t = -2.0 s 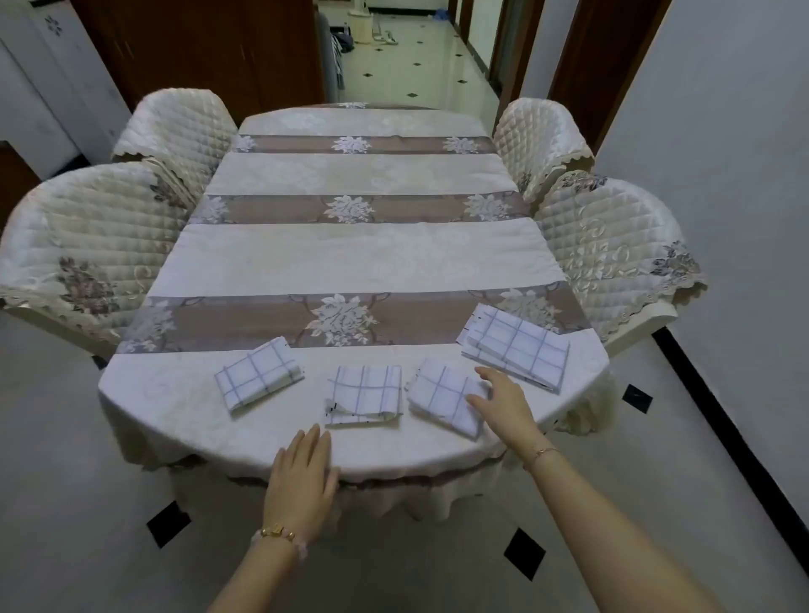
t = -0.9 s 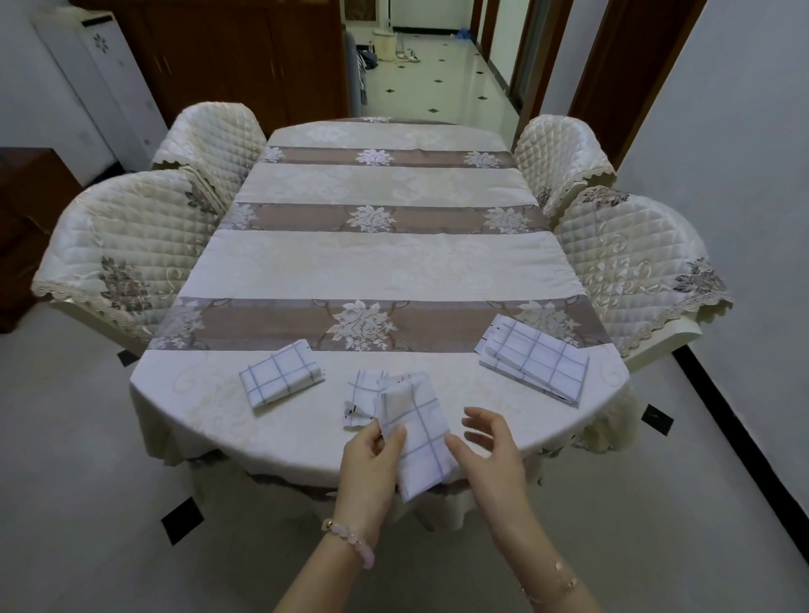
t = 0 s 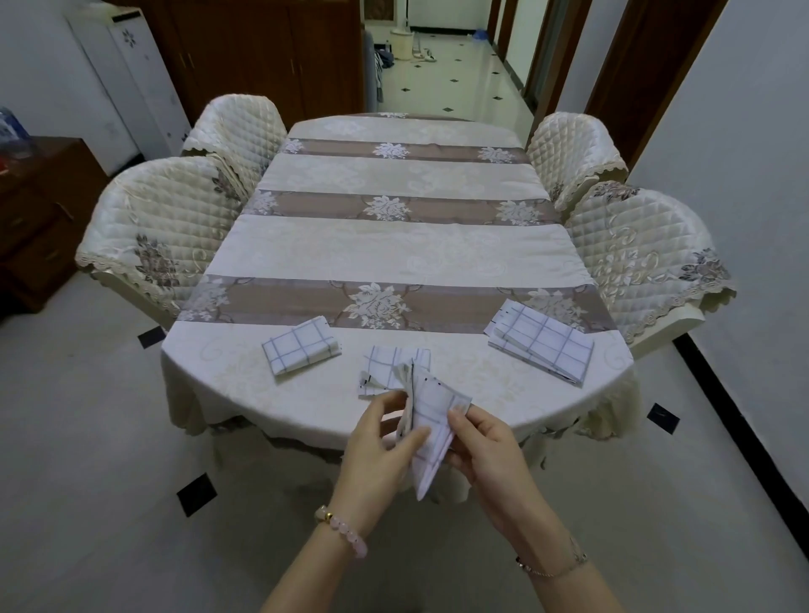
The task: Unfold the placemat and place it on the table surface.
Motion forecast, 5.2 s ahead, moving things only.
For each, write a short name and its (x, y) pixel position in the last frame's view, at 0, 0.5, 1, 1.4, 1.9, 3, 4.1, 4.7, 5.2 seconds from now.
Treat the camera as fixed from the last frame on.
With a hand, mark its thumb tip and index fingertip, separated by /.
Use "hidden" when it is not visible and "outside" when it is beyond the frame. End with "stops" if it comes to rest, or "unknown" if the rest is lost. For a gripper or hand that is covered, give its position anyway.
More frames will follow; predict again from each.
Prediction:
white grid-pattern placemat: (427, 423) (413, 426) (440, 397) (395, 386) (399, 441) (422, 440) (414, 428) (448, 413) (371, 325)
left hand: (425, 422)/(418, 396) (351, 398)/(334, 372) (439, 417)/(436, 401) (328, 361)/(332, 350) (336, 362)/(349, 354) (421, 401)/(433, 387) (331, 419)/(338, 422) (360, 398)/(351, 413) (231, 328)/(228, 329)
right hand: (448, 408)/(421, 408) (472, 408)/(454, 403) (449, 411)/(430, 406) (445, 481)/(441, 468) (441, 370)/(427, 374) (445, 391)/(424, 398) (433, 400)/(429, 391) (384, 376)/(386, 388) (503, 323)/(503, 319)

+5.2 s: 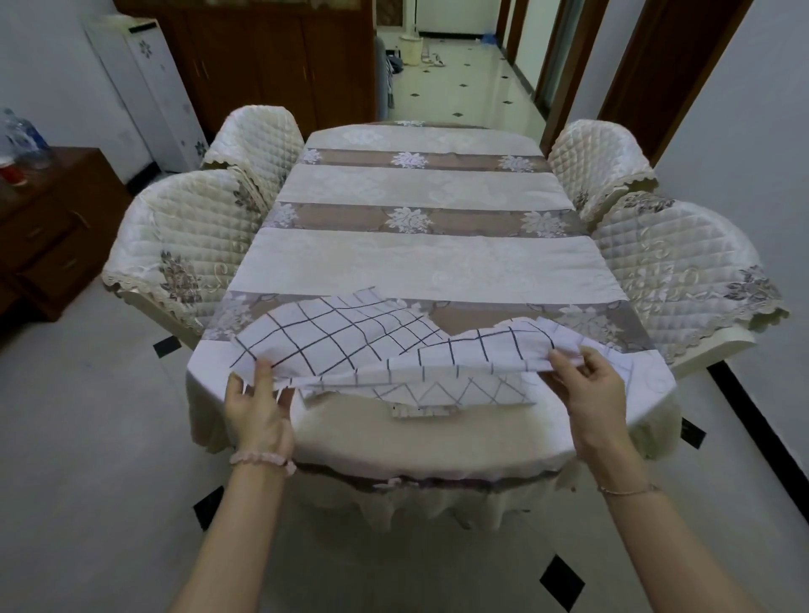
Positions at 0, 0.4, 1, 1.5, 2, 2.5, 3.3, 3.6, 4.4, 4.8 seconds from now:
white grid-pattern placemat: (411, 354) (425, 431) (435, 440) (371, 451) outside outside outside outside (101, 142) (173, 91)
left hand: (265, 356)/(262, 358) (299, 499)/(288, 478) (322, 428)/(326, 442) (168, 452)/(182, 458) outside outside outside outside (37, 130)/(43, 129) (136, 80)/(136, 80)
right hand: (550, 352)/(551, 349) (560, 486)/(555, 484) (551, 429)/(563, 454) (513, 374)/(515, 390) (304, 460)/(304, 468) (33, 426)/(9, 415) (21, 253)/(22, 257) (66, 218)/(64, 219) (174, 133)/(177, 136) (227, 75)/(229, 80)

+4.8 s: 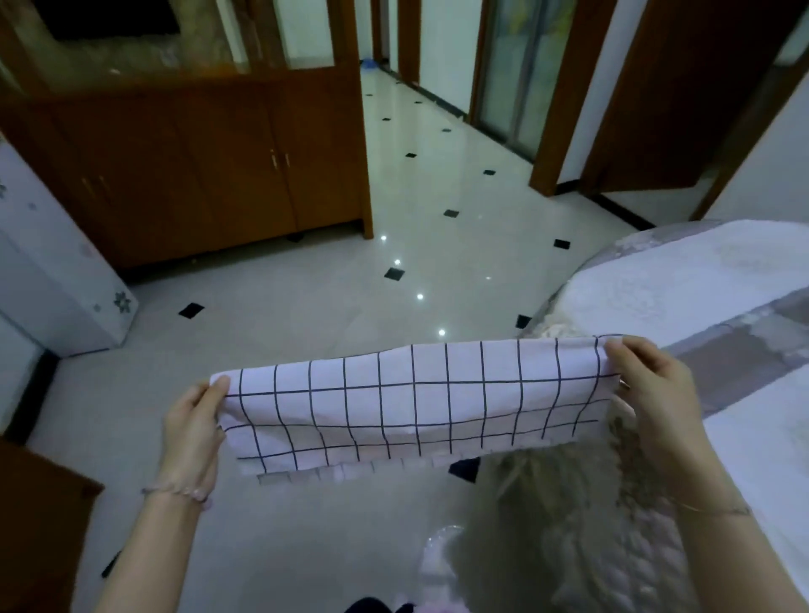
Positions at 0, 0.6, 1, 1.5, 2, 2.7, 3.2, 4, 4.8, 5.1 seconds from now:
white grid-pattern placemat: (415, 407) (644, 271) outside (752, 378) (696, 410) (713, 401) (762, 365) (780, 361) (791, 366) (777, 373)
left hand: (228, 380)/(236, 385) (543, 186)/(547, 188) (733, 160)/(753, 142) (656, 298)/(653, 285) (617, 325)/(612, 319) (666, 280)/(665, 283) (668, 275)/(660, 270) (696, 264)/(695, 266) (727, 363)/(726, 364) (710, 376)/(714, 375)
right hand: (611, 340)/(594, 343) outside outside outside outside outside outside outside outside outside

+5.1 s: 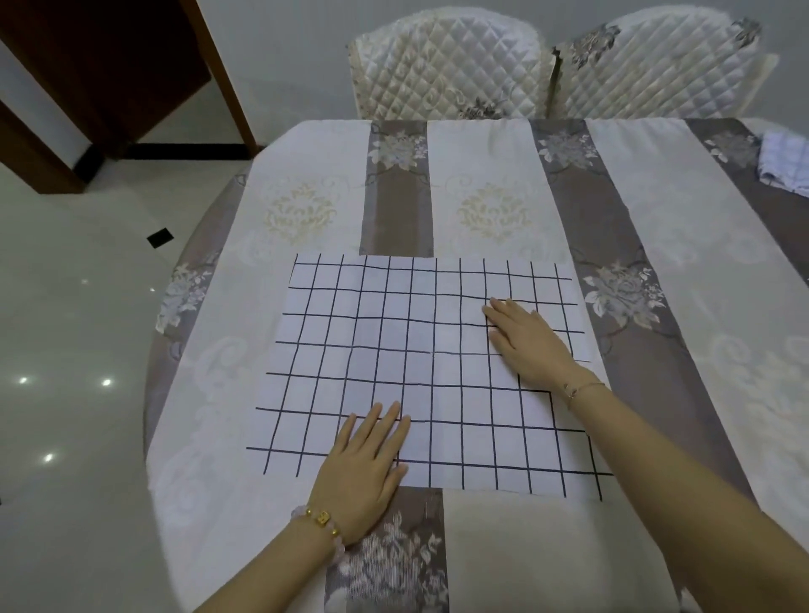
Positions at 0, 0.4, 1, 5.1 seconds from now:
white grid-pattern placemat: (430, 364) (443, 437) (443, 444) outside
left hand: (401, 462)/(398, 427) outside/(412, 557) (313, 541)/(300, 461) outside
right hand: (493, 329)/(485, 306) (514, 411)/(504, 376) (582, 499)/(580, 451) outside

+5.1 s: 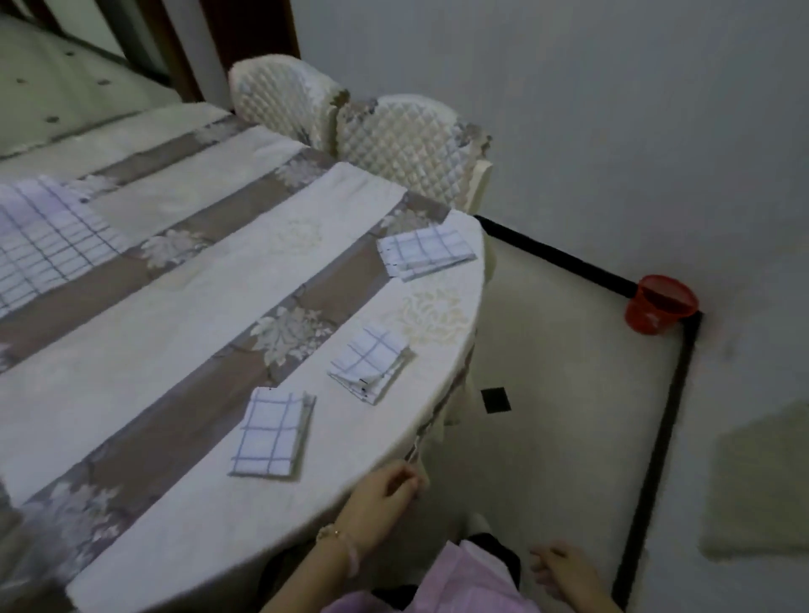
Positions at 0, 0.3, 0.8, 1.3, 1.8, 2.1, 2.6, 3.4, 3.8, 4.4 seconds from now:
white grid-pattern placemat: (370, 363) (370, 363) (369, 367) (392, 351) (394, 347) (398, 367) (383, 364) (398, 336) (389, 335) (391, 375)
left hand: (415, 479)/(426, 490) (372, 438)/(362, 417) (369, 434)/(351, 409) (395, 371)/(372, 355) (374, 359)/(384, 364) (318, 368)/(332, 376) (318, 376)/(287, 373) (380, 353)/(391, 337) (388, 344)/(386, 345) (303, 375)/(313, 375)
right hand: (533, 560)/(528, 568) (488, 392)/(475, 397) (379, 341)/(384, 339) (399, 327)/(403, 328) (399, 333)/(388, 324) (399, 309)/(395, 309) (405, 331)/(396, 334) (394, 324)/(382, 329) (394, 322)/(381, 327) (401, 298)/(394, 315)

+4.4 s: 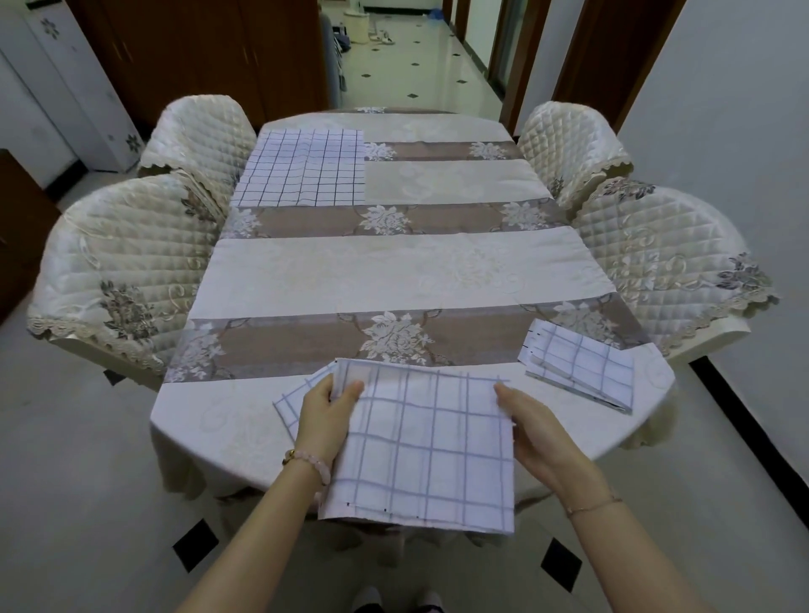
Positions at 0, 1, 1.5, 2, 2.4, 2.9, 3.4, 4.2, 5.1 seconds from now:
white grid-pattern placemat: (423, 445) (379, 439) (412, 436) (418, 442) (434, 440) (453, 444) (423, 398) (565, 486) outside
left hand: (358, 381)/(365, 388) (442, 501)/(439, 483) (314, 381)/(326, 391) (325, 398)/(322, 399) (323, 472)/(327, 464) (373, 438)/(370, 448) (314, 389)/(315, 388) (468, 340)/(462, 352) outside
right hand: (489, 388)/(474, 396) (440, 488)/(434, 482) (512, 417)/(507, 420) (509, 371)/(499, 369) (518, 374)/(526, 360) (374, 461)/(369, 452) (531, 370)/(528, 397) outside outside

